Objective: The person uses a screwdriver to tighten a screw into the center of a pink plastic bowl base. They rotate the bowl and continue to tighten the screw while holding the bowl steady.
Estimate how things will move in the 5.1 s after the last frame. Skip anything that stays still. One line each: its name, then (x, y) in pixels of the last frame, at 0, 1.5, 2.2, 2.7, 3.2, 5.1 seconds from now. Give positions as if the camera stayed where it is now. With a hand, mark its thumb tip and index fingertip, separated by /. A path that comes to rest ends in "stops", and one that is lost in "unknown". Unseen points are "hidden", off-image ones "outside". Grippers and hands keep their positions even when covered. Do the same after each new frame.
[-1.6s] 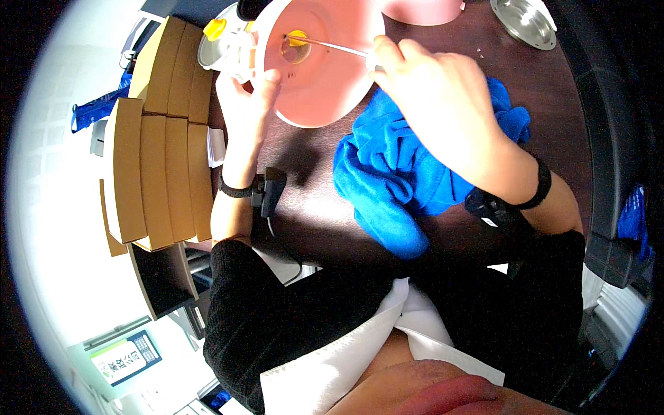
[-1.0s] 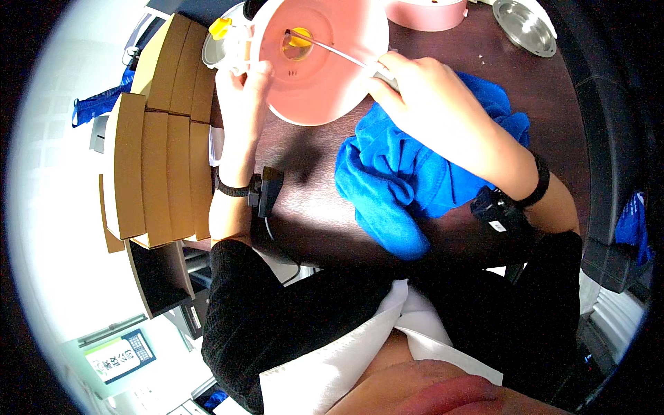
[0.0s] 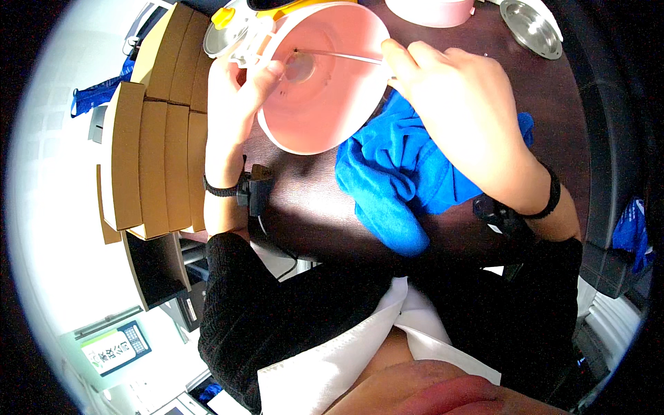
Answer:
pink plastic bowl base: (314, 75) (320, 31) (320, 51) (315, 38) (320, 40) (311, 60)
screwdriver with white and grey handle: (384, 63) (376, 62) (395, 33) (379, 60) (376, 67) (383, 48)
left hand: (277, 63)/(274, 34) (283, 59)/(264, 33) (260, 51)/(256, 20) (260, 50)/(254, 30) (271, 52)/(258, 21) (260, 50)/(265, 28)
right hand: (415, 75)/(410, 56) (374, 77)/(390, 76) (412, 42)/(412, 22) (376, 73)/(387, 81) (376, 77)/(393, 90) (397, 58)/(401, 47)

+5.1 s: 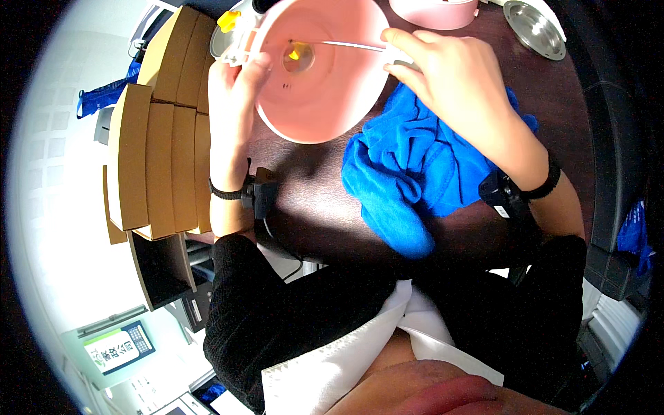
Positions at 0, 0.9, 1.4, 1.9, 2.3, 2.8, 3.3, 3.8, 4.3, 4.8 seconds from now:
pink plastic bowl base: (315, 64) (317, 45) (317, 40) (315, 49) (316, 59) (315, 46) (319, 47) (318, 44) (321, 52) (319, 45)
screwdriver with white and grey handle: (387, 52) (378, 70) (380, 71) (387, 62) (386, 56) (376, 74) (375, 79) (386, 70) (393, 47) (379, 73)
left hand: (265, 54)/(270, 32) (264, 56)/(252, 27) (301, 73)/(254, 23) (301, 82)/(244, 25) (261, 60)/(252, 33) (251, 64)/(246, 32) (268, 71)/(245, 30) (309, 90)/(247, 26) (265, 59)/(254, 31) (272, 69)/(252, 34)
right hand: (401, 62)/(405, 51) (373, 81)/(388, 90) (372, 85)/(391, 91) (390, 78)/(410, 63) (396, 69)/(406, 60) (368, 88)/(385, 104) (368, 91)/(384, 109) (382, 87)/(400, 78) (403, 63)/(410, 44) (369, 86)/(389, 104)

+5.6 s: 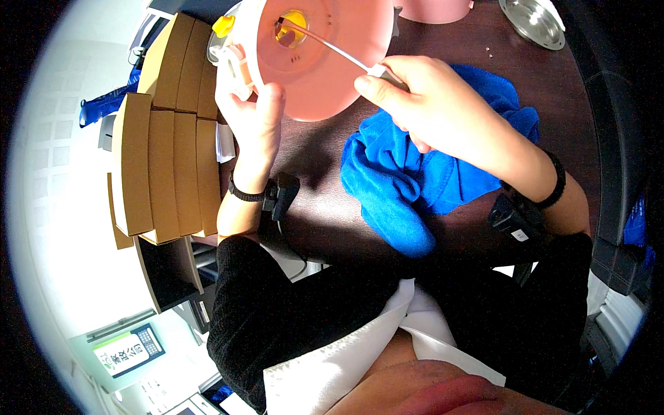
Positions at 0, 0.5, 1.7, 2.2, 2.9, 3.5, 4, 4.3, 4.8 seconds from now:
pink plastic bowl base: (313, 44) (313, 41) (309, 42) (309, 50) (309, 43) (312, 39) (316, 49) (324, 73) (307, 56)
screwdriver with white and grey handle: (373, 72) (372, 75) (372, 83) (383, 45) (368, 73) (370, 73) (385, 64) (391, 59) (377, 70)
left hand: (277, 75)/(244, 39) (285, 78)/(239, 33) (325, 97)/(244, 27) (256, 68)/(234, 33) (261, 72)/(250, 43) (286, 76)/(244, 37) (290, 86)/(241, 35) (270, 68)/(267, 39) (235, 57)/(245, 32)
right hand: (360, 85)/(378, 101) (358, 87)/(373, 102) (359, 100)/(383, 112) (388, 61)/(402, 53) (357, 90)/(380, 112) (358, 89)/(375, 101) (390, 76)/(412, 66) (403, 69)/(412, 51) (370, 86)/(392, 96)

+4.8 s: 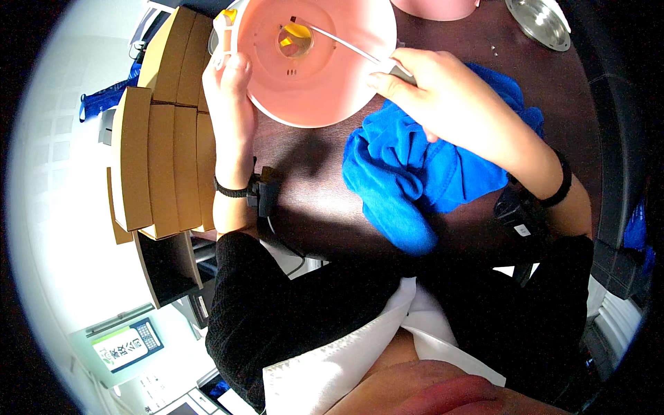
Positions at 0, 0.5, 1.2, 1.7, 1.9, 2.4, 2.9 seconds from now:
pink plastic bowl base: (311, 50) (322, 50) (328, 52) (319, 54) (306, 42) (317, 43) (321, 35)
screwdriver with white and grey handle: (383, 65) (377, 72) (391, 78) (392, 51) (385, 54) (377, 69) (383, 75)
left hand: (238, 50)/(248, 25) (266, 55)/(256, 30) (313, 83)/(268, 26) (256, 51)/(252, 26) (246, 55)/(240, 23) (261, 64)/(250, 29) (326, 96)/(254, 15)
right hand: (376, 82)/(397, 92) (370, 89)/(384, 100) (385, 92)/(410, 86) (394, 64)/(406, 54) (375, 71)/(396, 88) (364, 81)/(392, 100) (368, 87)/(393, 118)

